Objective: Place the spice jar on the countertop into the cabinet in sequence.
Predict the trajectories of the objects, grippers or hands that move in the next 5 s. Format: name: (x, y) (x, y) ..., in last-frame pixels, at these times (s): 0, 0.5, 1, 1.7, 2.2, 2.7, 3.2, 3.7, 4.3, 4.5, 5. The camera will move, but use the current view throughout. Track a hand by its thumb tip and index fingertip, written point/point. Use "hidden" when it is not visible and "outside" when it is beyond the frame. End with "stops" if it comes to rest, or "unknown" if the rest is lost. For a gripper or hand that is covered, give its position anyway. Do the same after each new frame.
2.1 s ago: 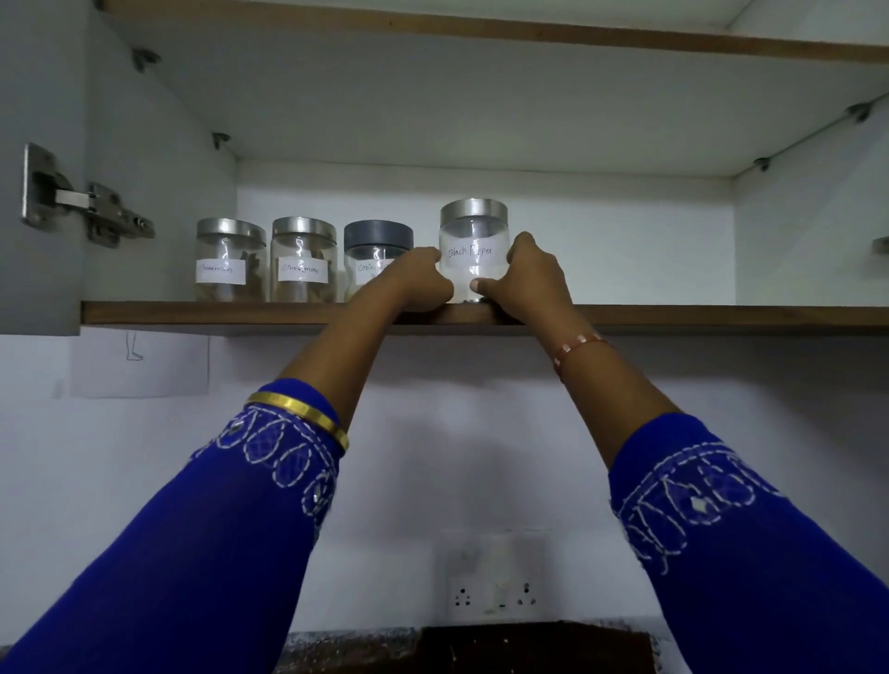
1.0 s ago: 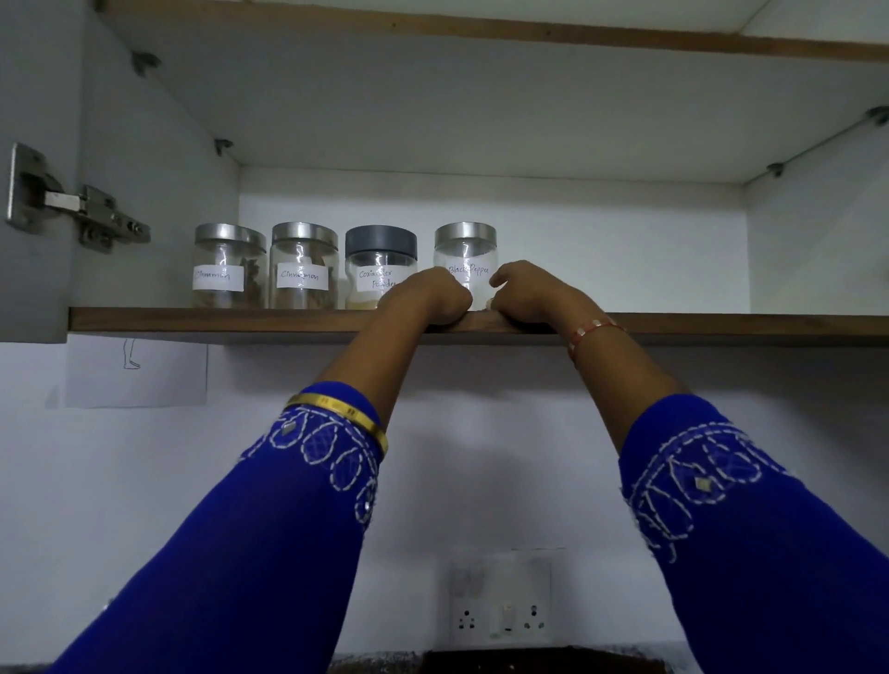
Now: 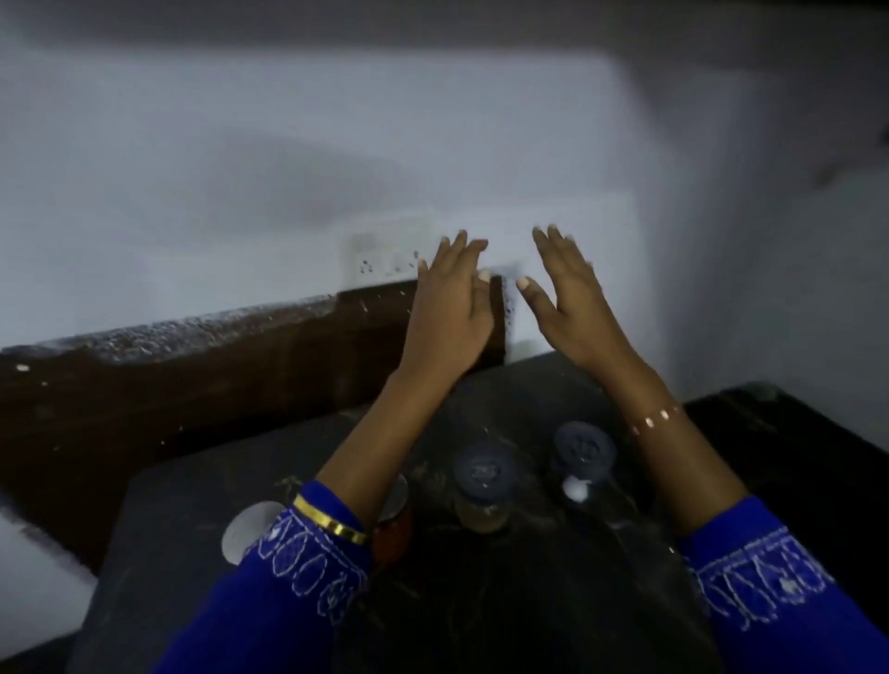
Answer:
cloves jar with steel lid: hidden (701, 506) (695, 509) (673, 478) (604, 434) (534, 376) (480, 150) outside outside outside outside
left hand: (478, 269)/(483, 235) (610, 480)/(607, 456) (639, 539)/(630, 510) (602, 478)/(626, 491) (590, 469)/(559, 441) (525, 422)/(484, 381) (463, 211)/(420, 172) outside outside outside outside
right hand: (521, 276)/(538, 228) (666, 509)/(685, 474) (669, 526)/(712, 470) (699, 460)/(689, 439) (605, 443)/(608, 406) (542, 389)/(538, 334) (487, 178)/(503, 104) outside outside outside outside

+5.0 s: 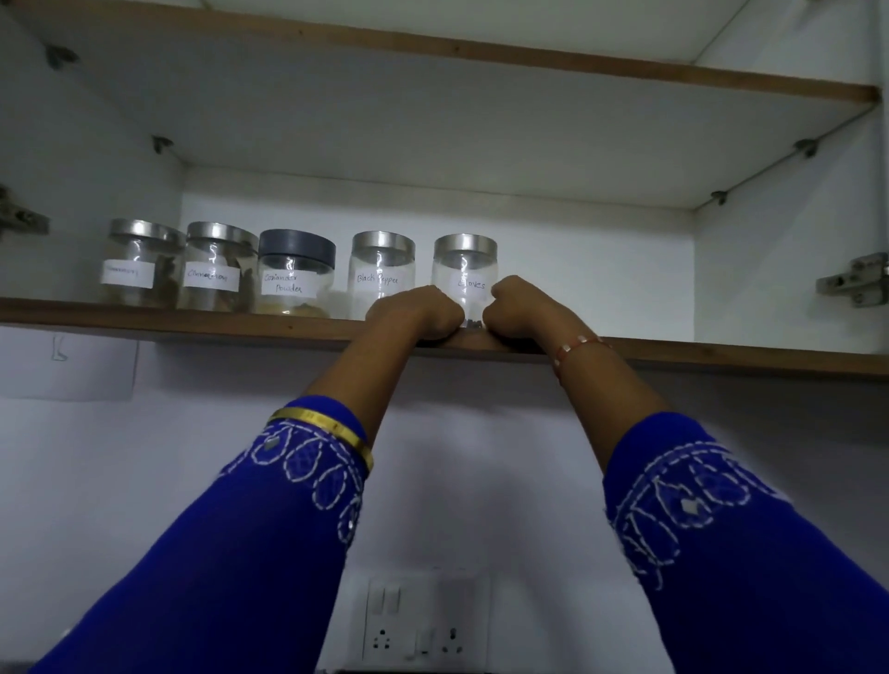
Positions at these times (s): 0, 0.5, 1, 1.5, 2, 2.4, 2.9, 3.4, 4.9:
black pepper jar with grey lid: hidden hidden hidden outside outside outside hidden outside (579, 266)
left hand: (445, 315)/(435, 309) (445, 357)/(443, 326) outside outside outside outside outside outside (557, 281)/(534, 248)
right hand: (492, 313)/(488, 319) (517, 373)/(512, 333) outside outside outside outside outside outside (594, 266)/(594, 252)

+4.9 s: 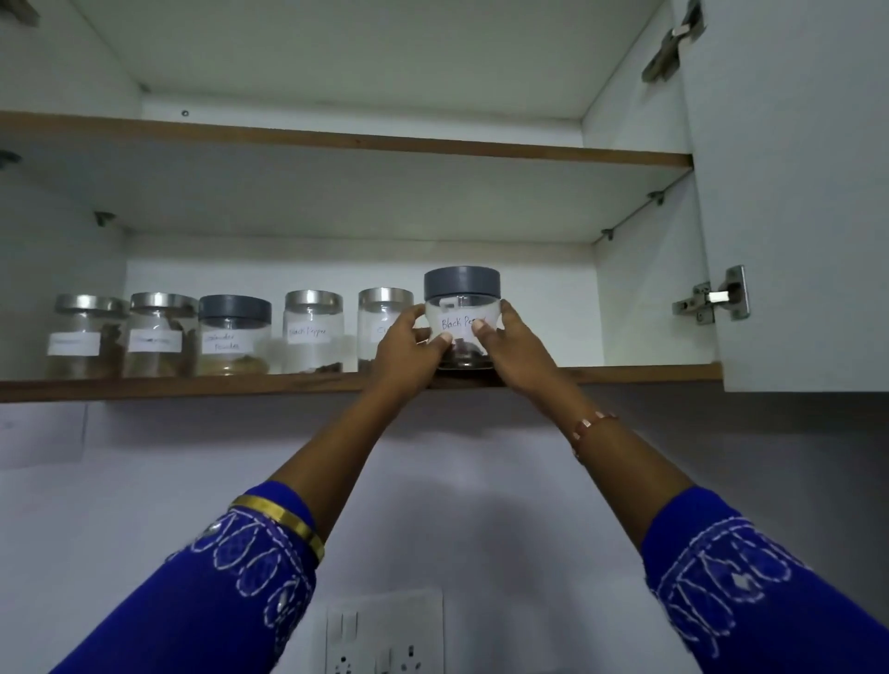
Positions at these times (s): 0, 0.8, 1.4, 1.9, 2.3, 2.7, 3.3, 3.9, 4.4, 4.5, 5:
black pepper jar with grey lid: (463, 318) (455, 336) stops
left hand: (448, 331)/(431, 302) (442, 362)/(436, 363) (442, 391)/(429, 358) outside/(454, 659) outside outside outside outside outside outside outside
right hand: (475, 317)/(481, 302) (466, 362)/(479, 353) (489, 387)/(495, 355) outside/(515, 644) outside outside outside outside outside outside outside

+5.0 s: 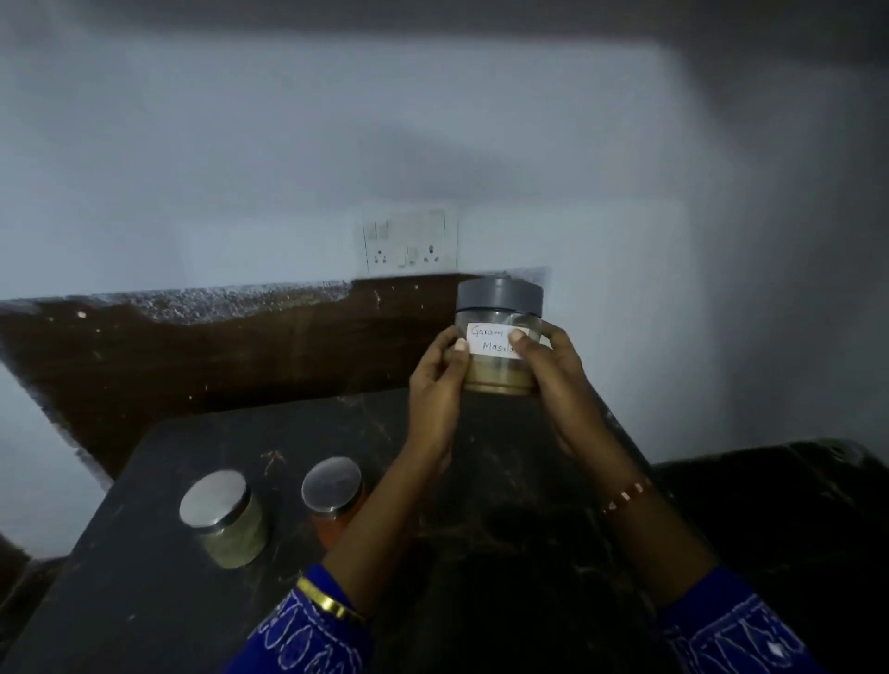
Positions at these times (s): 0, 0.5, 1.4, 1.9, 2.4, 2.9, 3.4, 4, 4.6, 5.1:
garam masala jar with grey lid: (499, 336) outside outside outside outside outside stops
red chilli powder jar: (335, 500) (335, 500) (335, 500) (335, 500) (335, 500) (335, 500) (335, 500) (335, 500) (333, 504) (338, 440)
left hand: (462, 347)/(466, 325) outside outside outside outside (564, 12)/outside (428, 231)/(424, 203) (323, 427)/(325, 403) (311, 478)/(325, 468) (304, 402)/(323, 393)
right hand: (512, 333)/(521, 317) outside outside outside outside (603, 26)/outside (479, 235)/(488, 198) (340, 460)/(350, 416) (310, 517)/(351, 451) (334, 422)/(358, 376)

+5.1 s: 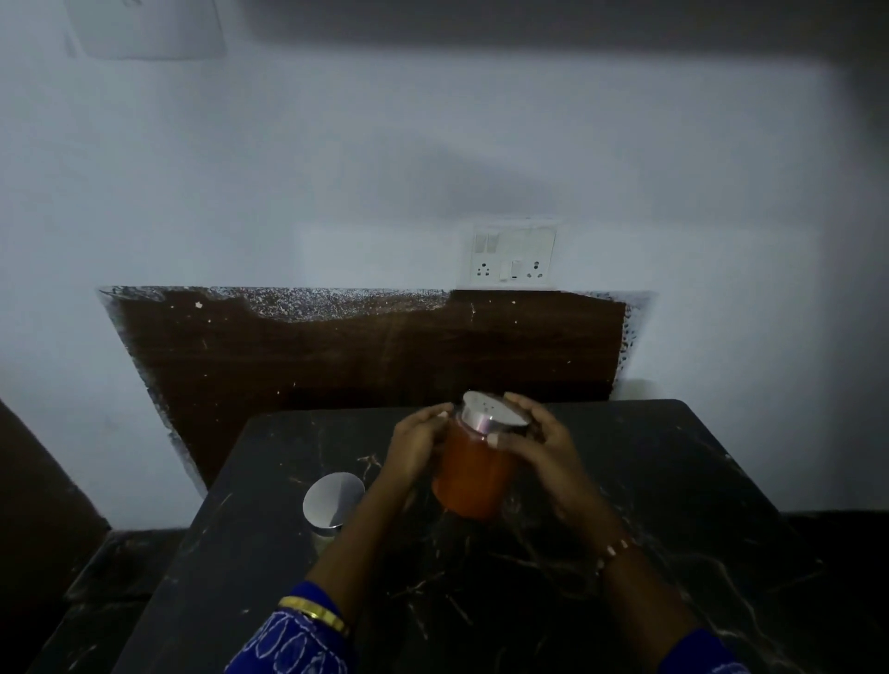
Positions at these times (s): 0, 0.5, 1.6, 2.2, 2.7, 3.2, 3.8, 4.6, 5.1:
red chilli powder jar: (479, 456) (570, 345) outside outside outside outside outside stops
left hand: (445, 412)/(458, 404) (547, 332)/(554, 342) outside outside outside outside outside (420, 324)/(424, 299) (312, 488)/(308, 465)
right hand: (484, 437)/(501, 390) (598, 323)/(591, 312) outside outside outside outside outside (472, 362)/(475, 329) (354, 544)/(356, 484)

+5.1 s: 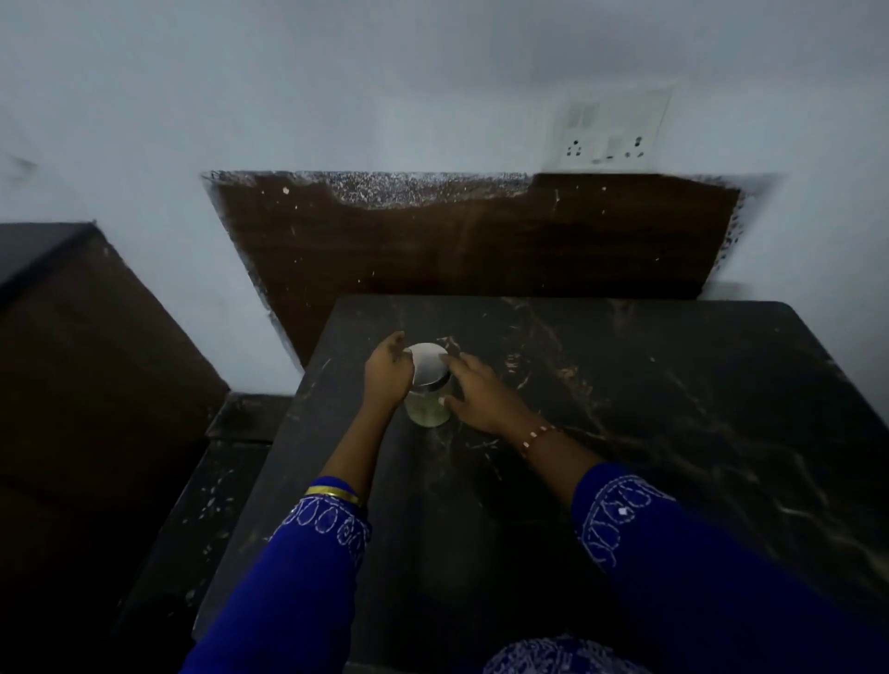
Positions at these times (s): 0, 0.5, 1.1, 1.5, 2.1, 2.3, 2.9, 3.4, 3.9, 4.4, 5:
green fennel seed jar: (428, 385) (439, 395) (521, 374) (642, 306) outside outside hidden hidden outside outside outside
left hand: (405, 350)/(399, 332) (425, 378)/(424, 368) (483, 354)/(510, 364) (597, 310)/(610, 320) (774, 247)/(783, 233) (877, 182)/(869, 165) outside unknown
right hand: (443, 398)/(443, 351) (444, 410)/(452, 364) (522, 360)/(542, 324) (669, 283)/(648, 287) (851, 228)/(842, 217) outside outside unknown

